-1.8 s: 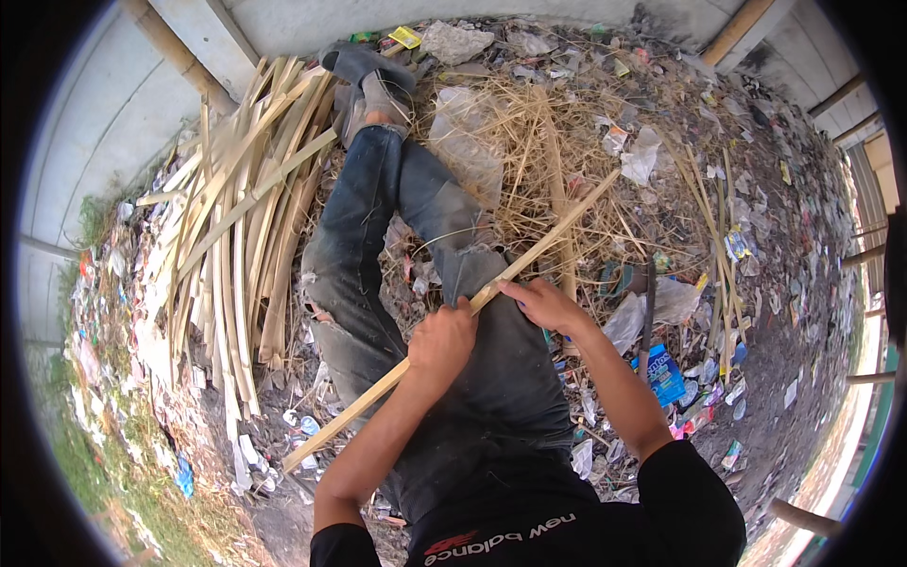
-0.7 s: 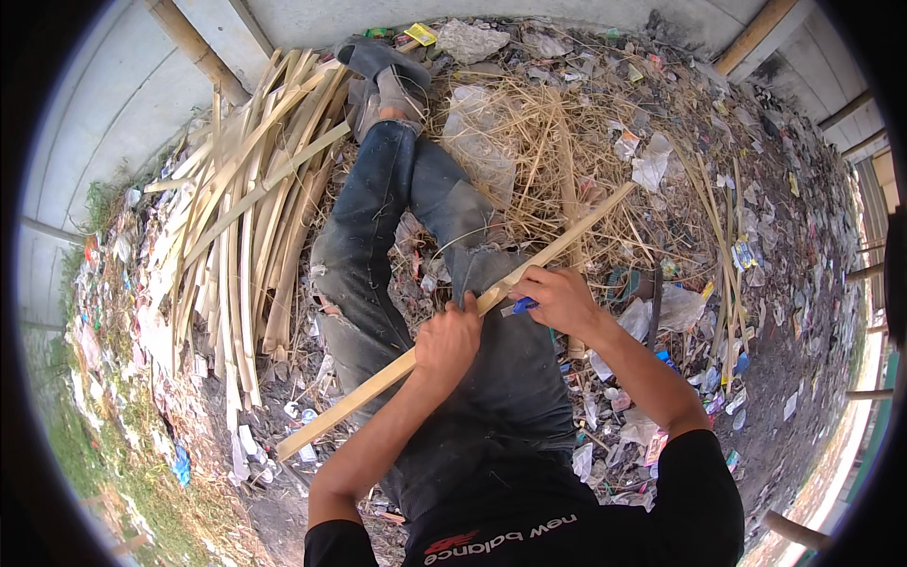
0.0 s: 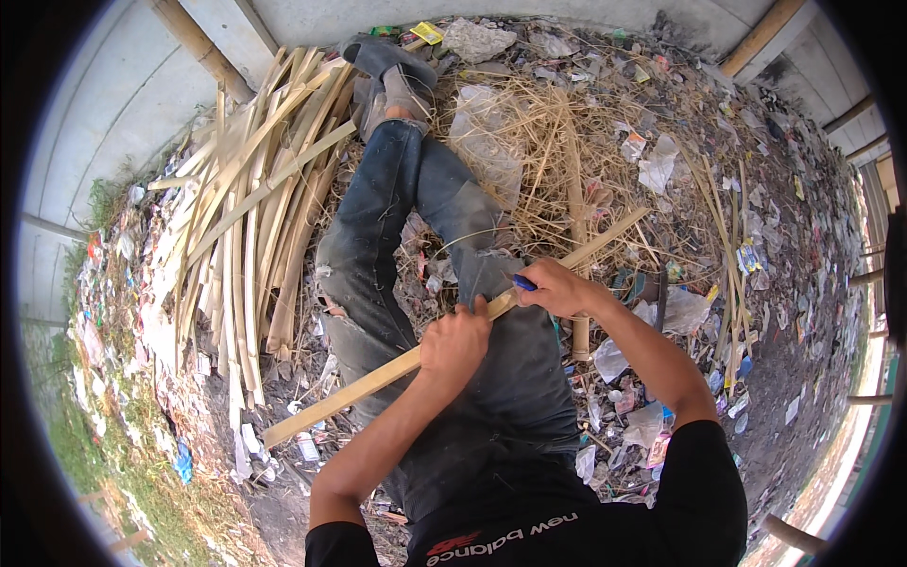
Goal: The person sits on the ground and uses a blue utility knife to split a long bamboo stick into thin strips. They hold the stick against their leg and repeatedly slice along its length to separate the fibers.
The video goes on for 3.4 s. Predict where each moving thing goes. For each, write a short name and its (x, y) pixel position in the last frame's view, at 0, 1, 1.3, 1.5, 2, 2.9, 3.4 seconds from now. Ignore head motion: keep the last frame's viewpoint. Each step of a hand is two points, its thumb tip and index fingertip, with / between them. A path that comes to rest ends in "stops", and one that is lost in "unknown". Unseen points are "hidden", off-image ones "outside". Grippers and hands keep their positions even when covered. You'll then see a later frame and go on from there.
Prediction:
long bamboo strip: (489, 312) (470, 313) (475, 310) (481, 307) (481, 306) (456, 331) (457, 333)
blue utility knife: (524, 283) (633, 229) (564, 281) (545, 286) (534, 287) (531, 305) (530, 301)
left hand: (486, 321)/(474, 306) (471, 327)/(454, 325) (483, 318)/(461, 324) (491, 313)/(468, 317) (487, 318)/(466, 308) (443, 357)/(426, 338) (443, 360)/(429, 341)
right hand: (518, 301)/(528, 294) (614, 226)/(629, 234) (555, 278)/(563, 290) (541, 287)/(557, 303) (522, 291)/(542, 306) (523, 302)/(545, 318) (518, 303)/(543, 315)

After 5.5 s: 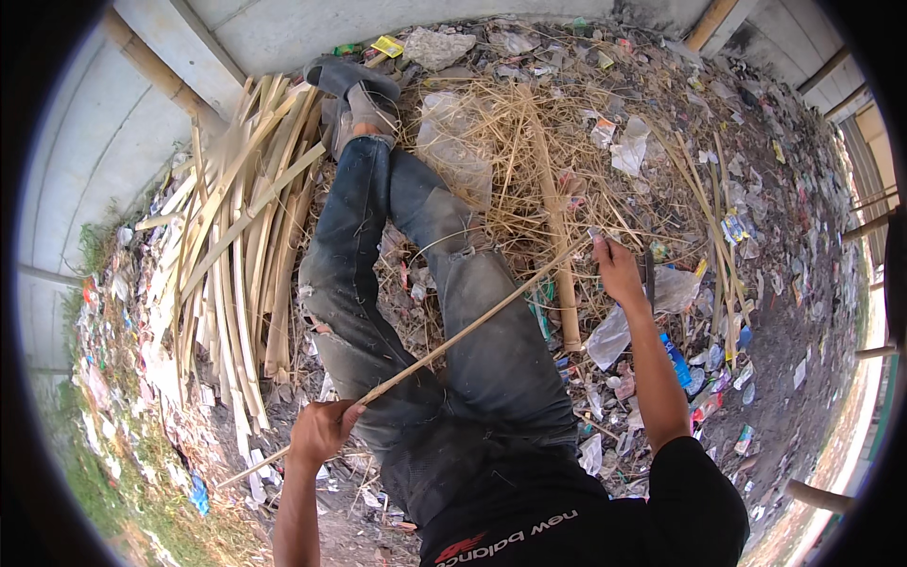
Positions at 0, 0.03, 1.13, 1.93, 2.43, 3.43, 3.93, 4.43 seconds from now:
long bamboo strip: (411, 370) (410, 370) (440, 358) (473, 320) (480, 316) (476, 326) stops
blue utility knife: (602, 241) (600, 241) (508, 301) (507, 302) (519, 318) (526, 319) (541, 285) (518, 283)
left hand: (362, 405)/(354, 407) (362, 405)/(354, 407) (431, 370)/(415, 386) (473, 334)/(449, 352) (481, 332)/(455, 345) (467, 346)/(453, 344) stops
right hand: (595, 239)/(597, 252) (595, 237)/(599, 251) (502, 294)/(515, 317) (498, 297)/(518, 324) (505, 293)/(529, 324) (511, 292)/(538, 330) (516, 288)/(536, 311) (497, 289)/(518, 309)

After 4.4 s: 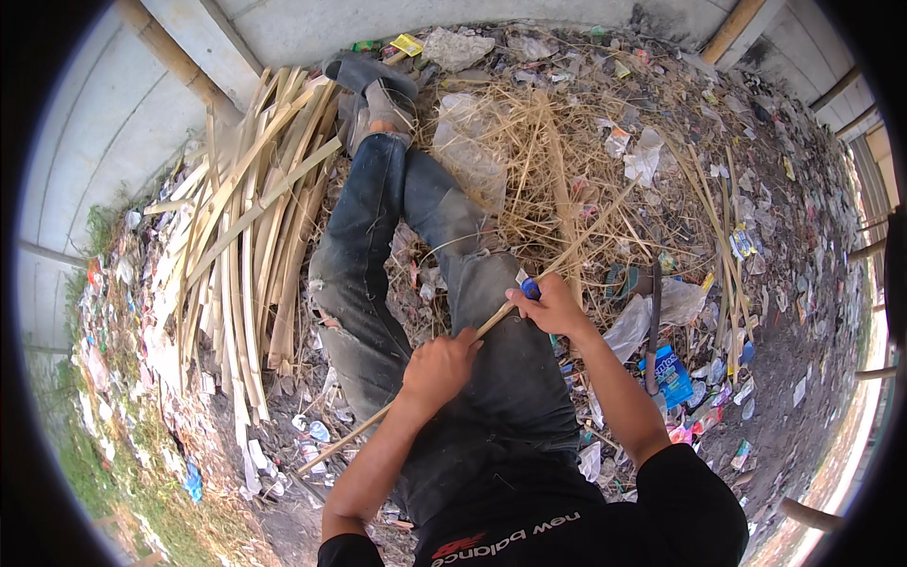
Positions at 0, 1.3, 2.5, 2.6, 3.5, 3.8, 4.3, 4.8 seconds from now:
long bamboo strip: (486, 327) (472, 282) (465, 313) (464, 317) (430, 279) (445, 284) (439, 280) (452, 320)
blue utility knife: (530, 288) (546, 266) (488, 296) (486, 297) (568, 223) (481, 282) (473, 259) (556, 241)
left hand: (478, 345)/(466, 342) (461, 314)/(451, 299) (457, 329)/(447, 357) (460, 331)/(455, 356) (402, 323)/(419, 341) (426, 321)/(417, 352) (431, 309)/(417, 327) (434, 349)/(425, 373)
right hand: (509, 293)/(528, 314) (515, 275)/(523, 279) (476, 292)/(490, 289) (481, 294)/(487, 290) (585, 182)/(551, 196) (471, 287)/(491, 293) (464, 267)/(485, 267) (549, 239)/(557, 254)

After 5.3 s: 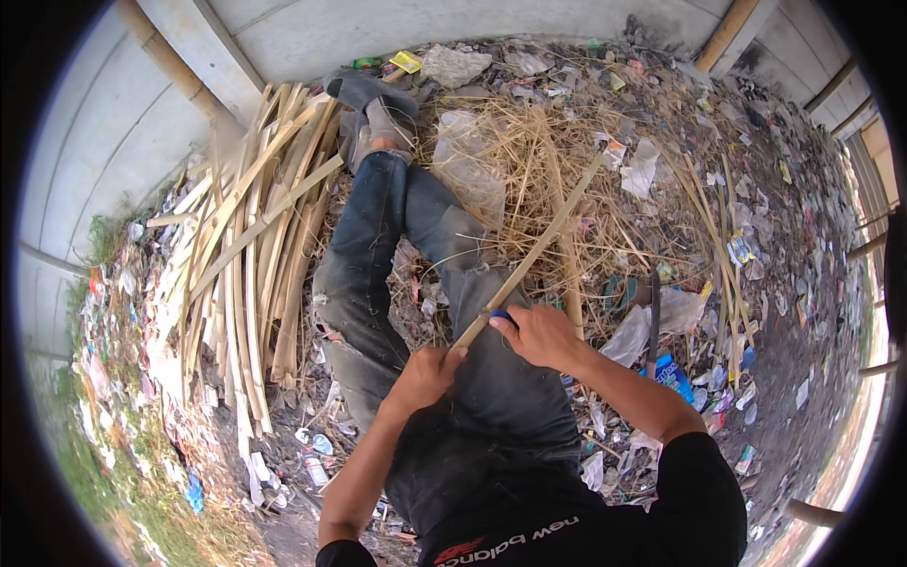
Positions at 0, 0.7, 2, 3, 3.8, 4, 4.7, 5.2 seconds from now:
long bamboo strip: (475, 327) (455, 344) (420, 357) (419, 354) (410, 361) (415, 360) stops
blue utility knife: (502, 316) (535, 280) (643, 222) (540, 301) (556, 291) (586, 270) (609, 267) (604, 281)
left hand: (464, 350)/(456, 361) (436, 372)/(421, 382) (369, 400)/(361, 399) (371, 395)/(362, 373) (345, 407)/(338, 386) (351, 406)/(343, 383) (339, 409)/(335, 386) (353, 414)/(334, 389)
right hand: (496, 321)/(520, 329) (527, 283)/(541, 288) (630, 215)/(634, 234) (531, 305)/(543, 307) (549, 293)/(559, 300) (576, 271)/(583, 283) (600, 262)/(604, 277) (608, 279)/(598, 290)

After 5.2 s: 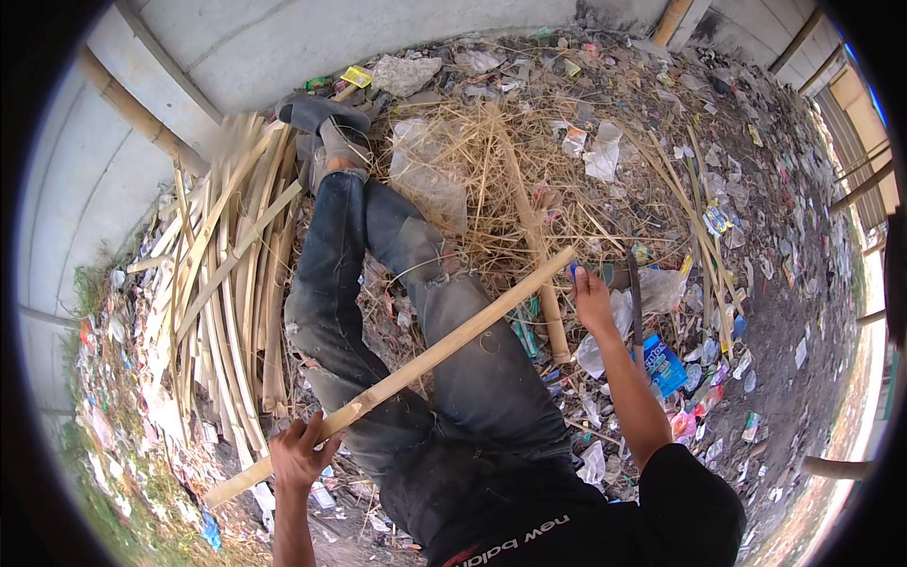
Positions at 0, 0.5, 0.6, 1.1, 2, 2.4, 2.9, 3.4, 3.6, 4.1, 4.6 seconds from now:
long bamboo strip: (397, 380) (396, 381) (396, 382) (410, 372) (440, 350) (458, 327) (458, 325) stops
blue utility knife: (575, 271) (559, 270) (562, 276) (497, 308) (497, 308) (492, 312) (521, 295) (515, 278) (530, 265) (491, 298) (482, 300)
left hand: (341, 435)/(319, 414) (342, 435)/(320, 417) (342, 435)/(320, 417) (373, 423)/(352, 407) (425, 387)/(403, 377) (458, 348)/(436, 349) (458, 343)/(436, 351) (438, 347)/(425, 362) (436, 343)/(423, 363) (438, 339)/(425, 357) (434, 336)/(429, 360)
right hand: (579, 268)/(571, 280) (559, 265)/(561, 282) (558, 270)/(558, 287) (499, 308)/(499, 317) (497, 304)/(501, 316) (487, 313)/(496, 327) (507, 295)/(513, 309) (502, 272)/(506, 276) (522, 260)/(523, 268) (485, 293)/(492, 303) (474, 304)/(482, 309)

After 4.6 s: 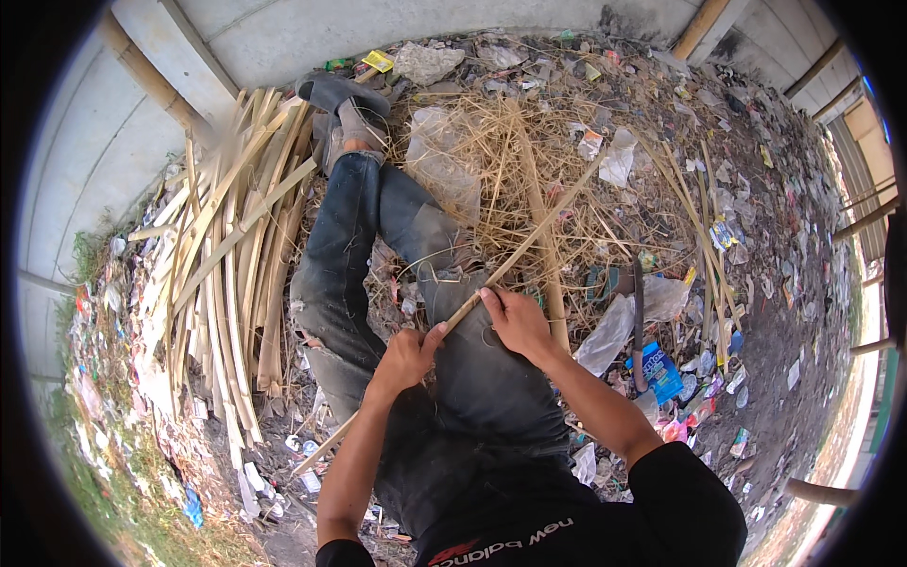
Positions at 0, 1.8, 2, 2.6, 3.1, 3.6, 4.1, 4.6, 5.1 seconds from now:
blue utility knife: (492, 293) (494, 294) (491, 295) (493, 293) (498, 293) (502, 290) (493, 303) (482, 311) (485, 314)
left hand: (442, 325)/(433, 350) (446, 319)/(438, 348) (445, 325)/(436, 348) (445, 321)/(438, 347) (450, 329)/(431, 351) (444, 325)/(433, 350) (448, 327)/(427, 349) (440, 350)/(422, 365) (440, 346)/(425, 364)
right hand: (483, 296)/(490, 302) (482, 296)/(493, 303) (475, 294)/(490, 306) (485, 288)/(500, 300) (477, 291)/(502, 320) (493, 284)/(499, 293) (480, 303)/(496, 307) (475, 310)/(489, 315) (474, 318)/(487, 315)

